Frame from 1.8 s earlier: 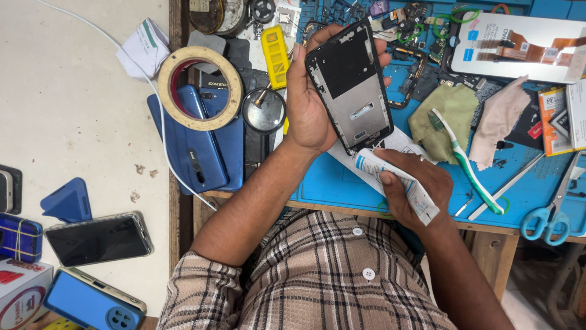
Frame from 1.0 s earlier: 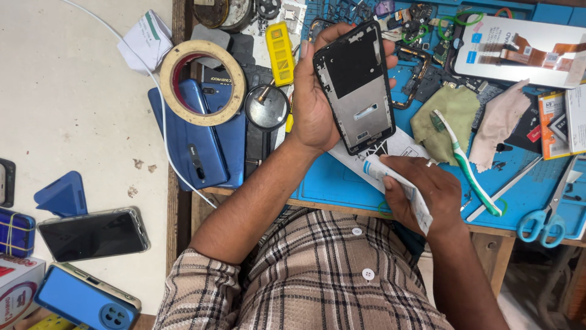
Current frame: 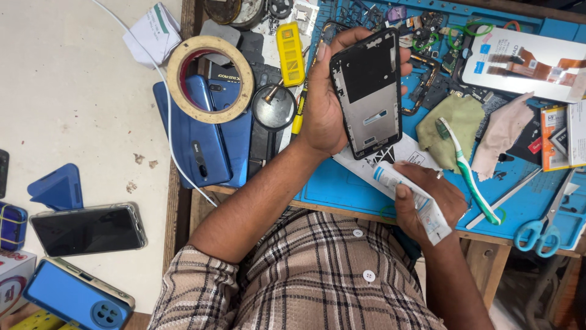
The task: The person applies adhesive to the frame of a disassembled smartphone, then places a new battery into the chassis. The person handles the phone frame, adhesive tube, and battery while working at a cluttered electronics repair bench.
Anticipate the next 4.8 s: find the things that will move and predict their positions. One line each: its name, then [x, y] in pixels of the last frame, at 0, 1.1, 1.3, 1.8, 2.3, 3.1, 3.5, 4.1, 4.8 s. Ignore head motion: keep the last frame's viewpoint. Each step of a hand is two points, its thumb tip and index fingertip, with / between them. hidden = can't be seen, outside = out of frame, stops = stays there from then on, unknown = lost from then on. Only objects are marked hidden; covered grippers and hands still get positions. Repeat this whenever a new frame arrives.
white adhesive tube: [412, 196] [409, 193] [406, 194] [414, 192] [419, 190] [421, 190] [433, 186] [438, 185] [443, 183]
right hand: [396, 177]/[400, 167] [396, 175]/[401, 166] [394, 176]/[397, 167] [403, 174]/[407, 163] [408, 170]/[414, 161] [409, 172]/[413, 162] [421, 166]/[427, 156] [427, 163]/[433, 153] [430, 164]/[435, 153]

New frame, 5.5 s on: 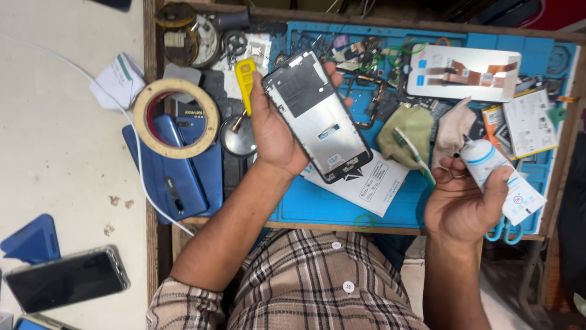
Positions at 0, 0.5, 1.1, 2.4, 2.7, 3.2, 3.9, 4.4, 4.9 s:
black phone frame: [317, 116] [350, 110] [417, 114] [354, 155] [340, 157] [341, 162] [342, 165] stops
white adhesive tube: [499, 179] [537, 196] outside [480, 196] [411, 167] [392, 161] [391, 161] [388, 160] [385, 162]
left hand: [254, 76]/[319, 62] [279, 70]/[335, 48] [334, 56]/[427, 38] [299, 109]/[346, 99] [294, 111]/[337, 106] [297, 116]/[333, 112] [301, 119]/[336, 115] stops
right hand: [512, 173]/[477, 153] [558, 191]/[517, 183] outside [476, 181]/[468, 148] [391, 151]/[401, 120] [368, 148]/[375, 118] [370, 142]/[377, 116] [368, 143]/[376, 117] [366, 146]/[372, 120]

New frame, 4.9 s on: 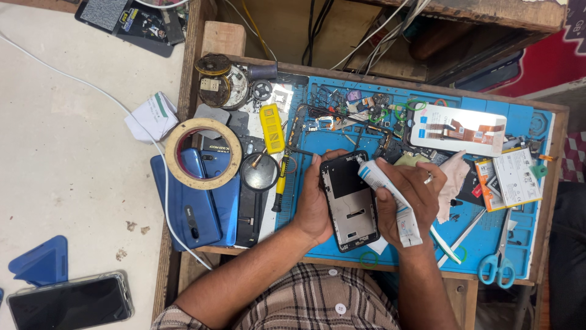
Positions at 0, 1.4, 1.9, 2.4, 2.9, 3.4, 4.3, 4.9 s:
white adhesive tube: [392, 197] [399, 193] [402, 193] [403, 192] [402, 197] [404, 199] [415, 201] [413, 203]
left hand: [314, 155]/[347, 154] [317, 155]/[350, 152] [317, 157]/[350, 153] [325, 163]/[349, 154] [328, 167]/[351, 156] stops
right hand: [376, 183]/[381, 160] [387, 176]/[393, 156] [386, 176]/[391, 154] [389, 173]/[395, 154] [391, 177]/[394, 159] [393, 182]/[399, 164] [402, 182]/[402, 162] [400, 182]/[402, 165]

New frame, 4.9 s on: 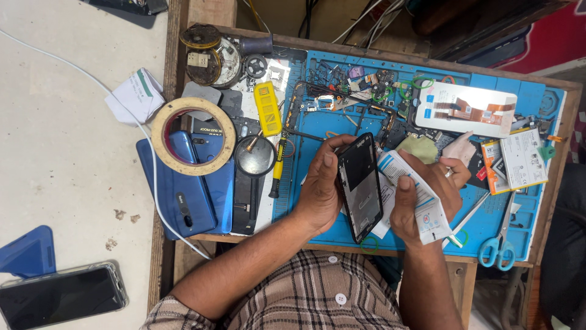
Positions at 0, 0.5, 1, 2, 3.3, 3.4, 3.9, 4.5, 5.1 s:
black phone frame: [361, 187] [360, 187] [360, 186] [360, 183] [359, 178] [360, 178] [359, 177] [359, 176] [350, 175]
white adhesive tube: [415, 192] [414, 196] [414, 200] [416, 215] [415, 232] [415, 233] [415, 239] [422, 245] [536, 240]
left hand: [327, 155]/[353, 142] [329, 156]/[354, 141] [327, 154]/[353, 141] [329, 151]/[353, 139] [326, 147]/[353, 135] [326, 145]/[353, 135] [326, 147]/[353, 135] [324, 147]/[353, 133] [303, 126]/[365, 129]
right hand: [402, 171]/[405, 153] [403, 174]/[403, 157] [403, 179]/[404, 162] [405, 195]/[405, 180] [406, 216]/[405, 204] [405, 218]/[405, 205] [405, 223]/[404, 211] [411, 232]/[407, 219] [546, 253]/[523, 226]

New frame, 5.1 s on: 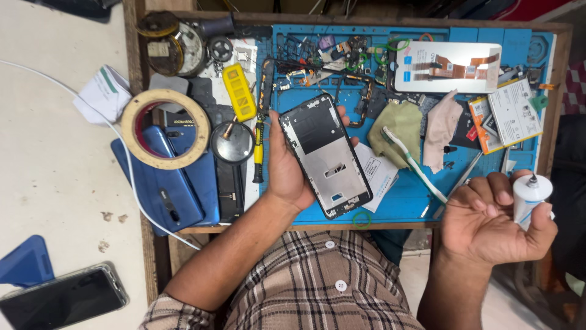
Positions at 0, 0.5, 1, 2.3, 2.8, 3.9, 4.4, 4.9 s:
black phone frame: [326, 156] [328, 163] [325, 165] [331, 173] [331, 173] [316, 166] [313, 168] [296, 158]
white adhesive tube: [532, 202] [521, 188] [508, 186] [385, 182] [394, 183] [388, 89] [329, 116] [329, 116]
left hand: [270, 111]/[336, 106] [269, 115]/[335, 106] [271, 115]/[335, 111] [284, 126]/[334, 123] [284, 129]/[333, 122] [255, 119]/[326, 109] [252, 122]/[320, 122] [220, 118]/[299, 111]
right hand: [544, 214]/[517, 188] [506, 184]/[488, 162] [482, 181]/[472, 161] [359, 163]/[381, 140] [367, 160]/[389, 139] [405, 126]/[386, 92] [389, 136]/[388, 121] [485, 196]/[488, 190]

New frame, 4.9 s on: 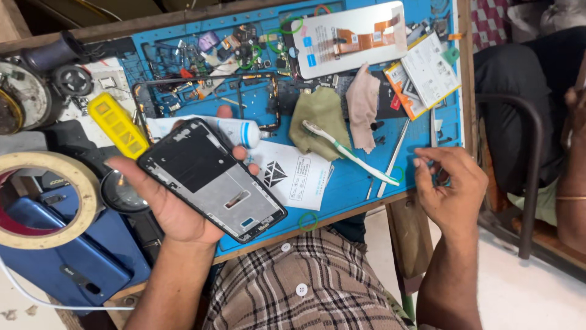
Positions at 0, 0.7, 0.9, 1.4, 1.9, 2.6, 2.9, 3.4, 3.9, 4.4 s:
black phone frame: [212, 180] [208, 177] [215, 183] [234, 189] [236, 186] [237, 187] [235, 188] [223, 186] [224, 187] [231, 190]
small black tube cap: [376, 125] [377, 119] [396, 125] [317, 137] [306, 137] [305, 138] [305, 137] [368, 140] hidden hidden
olive green cloth: [320, 123] [320, 123] [320, 123] [320, 123] [320, 123] [320, 123] [320, 123] [320, 123] [297, 139] [267, 142]
left hand: [101, 161]/[197, 127] [101, 163]/[185, 123] [113, 162]/[191, 117] [136, 158]/[242, 121] [135, 158]/[240, 116] [135, 159]/[238, 117] [135, 163]/[236, 119] [122, 169]/[200, 122] [127, 168]/[203, 123] [142, 168]/[210, 129]
right hand: [419, 159]/[421, 153] [381, 129]/[386, 116] [391, 127]/[399, 114] [309, 142]/[316, 129] [305, 139]/[312, 131] [298, 144]/[306, 134] [300, 141]/[302, 130] [362, 143]/[362, 130] [304, 120]/[308, 111] [291, 140]/[290, 128]

